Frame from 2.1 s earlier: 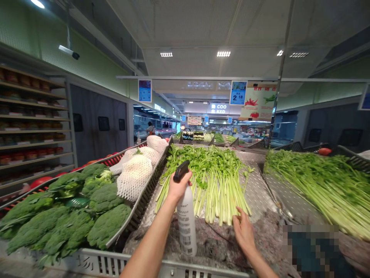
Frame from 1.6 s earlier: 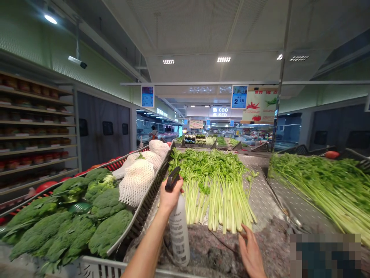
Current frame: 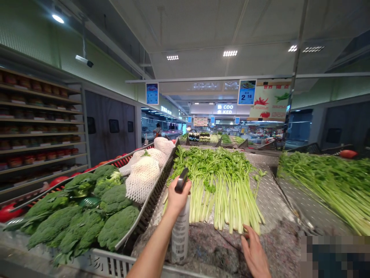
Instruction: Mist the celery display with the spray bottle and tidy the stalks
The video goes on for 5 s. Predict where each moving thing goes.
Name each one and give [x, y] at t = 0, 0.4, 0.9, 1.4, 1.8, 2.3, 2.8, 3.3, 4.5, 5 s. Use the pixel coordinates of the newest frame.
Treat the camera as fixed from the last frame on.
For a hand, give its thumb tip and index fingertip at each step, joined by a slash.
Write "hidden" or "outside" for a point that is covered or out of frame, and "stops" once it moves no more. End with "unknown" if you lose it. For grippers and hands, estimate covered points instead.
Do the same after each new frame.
white spray bottle with black trigger: [181, 219] [185, 221] [192, 218] [197, 220] [205, 220] [212, 227] [215, 226] [211, 224] [201, 222] [194, 219]
left hand: [191, 182]/[190, 182] [198, 182]/[197, 182] [204, 181]/[203, 182] [210, 184]/[210, 183] [217, 184]/[215, 184] [227, 193]/[226, 192] [237, 200]/[237, 197] [229, 196]/[230, 192] [208, 188]/[207, 186] [199, 183]/[198, 182]
right hand: [244, 237]/[243, 227] [244, 236]/[244, 227] [238, 203]/[239, 195] [231, 201]/[231, 193] [243, 214]/[243, 206] [246, 224]/[246, 215] [246, 216]/[247, 207] [246, 218]/[247, 209] [242, 223]/[242, 212] [240, 223]/[240, 213]

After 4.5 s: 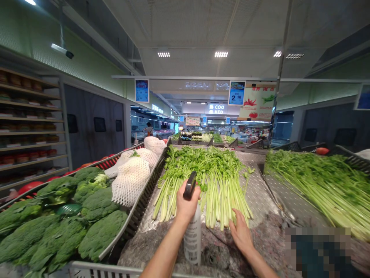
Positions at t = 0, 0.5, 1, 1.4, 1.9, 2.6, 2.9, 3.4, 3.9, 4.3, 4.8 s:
white spray bottle with black trigger: [193, 223] [185, 220] [170, 217] [166, 218] [174, 218] [202, 214] [205, 220] [222, 219] [248, 231] [248, 229] [254, 229]
left hand: [199, 187]/[199, 186] [190, 183]/[190, 182] [178, 181]/[177, 181] [171, 182]/[170, 182] [187, 182]/[180, 176] [160, 209]/[155, 205] [161, 209]/[157, 205] [162, 183]/[160, 180] [171, 185]/[170, 181] stops
right hand: [232, 220]/[232, 209] [231, 220]/[231, 210] [224, 213]/[225, 203] [221, 215]/[222, 204] [188, 202]/[193, 182] [200, 185]/[201, 179] [201, 190]/[200, 183] [223, 184]/[219, 183] [245, 200]/[243, 205] [248, 200]/[246, 204] [256, 200]/[254, 202]

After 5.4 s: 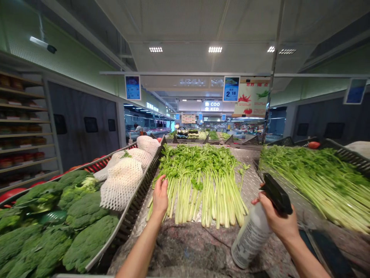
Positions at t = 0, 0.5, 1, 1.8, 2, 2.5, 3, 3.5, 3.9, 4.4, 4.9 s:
white spray bottle with black trigger: [256, 226] [251, 229] [246, 229] [229, 227] [224, 229] [218, 231] [213, 230] [207, 220] [202, 212] [191, 214] [196, 219]
left hand: [165, 180]/[166, 176] [162, 184]/[163, 179] [160, 186]/[161, 181] [155, 188]/[156, 183] [153, 190]/[154, 185] [152, 191]/[153, 186] [153, 177]/[154, 172] [161, 167]/[162, 164] [164, 165]/[165, 161] [163, 165]/[162, 161] [162, 168]/[162, 163]
right hand: [258, 194]/[256, 193] [253, 198]/[251, 200] [249, 196]/[248, 199] [229, 199]/[227, 196] [225, 201]/[222, 194] [216, 205]/[213, 195] [207, 202]/[206, 201] [198, 185]/[199, 182] [195, 175]/[194, 174] [185, 176]/[183, 174] [193, 183]/[192, 180]

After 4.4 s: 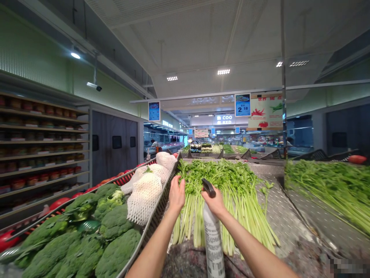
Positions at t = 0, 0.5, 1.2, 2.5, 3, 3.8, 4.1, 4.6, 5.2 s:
white spray bottle with black trigger: [212, 233] [218, 239] [235, 234] [266, 239] [284, 235] [277, 227] [250, 224] [221, 220] [214, 225]
left hand: [183, 180]/[182, 176] [182, 183]/[182, 178] [185, 182]/[185, 178] [202, 180]/[201, 176] [216, 179]/[212, 175] [205, 178]/[203, 175] [193, 178]/[192, 175] [180, 180]/[180, 177] [179, 181]/[179, 177]
right hand: [204, 191]/[202, 190] [213, 199]/[211, 196] [230, 193]/[229, 190] [258, 190]/[256, 188] [276, 189]/[274, 187] [269, 186]/[268, 181] [245, 182]/[245, 179] [217, 181]/[216, 178] [206, 190]/[203, 187]

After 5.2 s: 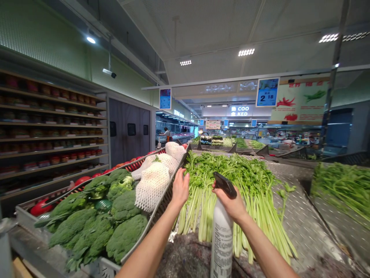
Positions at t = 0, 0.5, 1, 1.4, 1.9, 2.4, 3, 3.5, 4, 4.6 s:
white spray bottle with black trigger: [223, 229] [252, 229] [288, 238] [303, 245] [314, 264] [286, 241] [239, 233] [233, 239] [259, 225] [297, 244]
left hand: [187, 175]/[187, 170] [199, 173]/[198, 169] [213, 174]/[212, 169] [218, 174]/[216, 170] [215, 175]/[214, 171] [204, 174]/[203, 170] [184, 174]/[184, 169] [186, 174]/[186, 169] [194, 173]/[194, 169] [210, 172]/[209, 167]
right hand: [215, 189]/[213, 186] [247, 183]/[246, 178] [285, 190]/[285, 185] [304, 195]/[304, 190] [312, 207]/[312, 201] [283, 194]/[282, 188] [235, 188]/[234, 182] [224, 193]/[221, 187] [257, 183]/[256, 177] [292, 192]/[291, 188]

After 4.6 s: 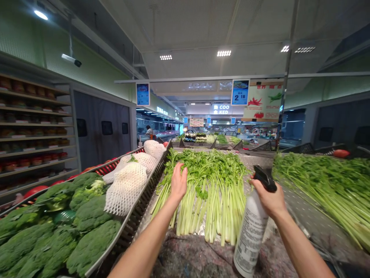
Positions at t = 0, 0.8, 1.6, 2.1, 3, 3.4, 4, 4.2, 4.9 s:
white spray bottle with black trigger: [254, 223] [271, 235] [238, 218] [209, 218] [205, 226] [233, 222] [260, 232] [262, 233] [245, 235]
left hand: [185, 169]/[185, 164] [203, 171]/[202, 165] [184, 169]/[184, 165] [169, 169]/[170, 165] [166, 172]/[167, 168] [181, 170]/[182, 165] [196, 170]/[196, 165] [197, 170]/[197, 165] [190, 173]/[189, 168]
right hand: [252, 180]/[252, 177] [267, 189]/[268, 185] [238, 178]/[238, 175] [208, 177]/[207, 173] [203, 185]/[202, 180] [231, 182]/[231, 178] [259, 187]/[259, 184] [261, 188]/[263, 184] [238, 194]/[240, 188]

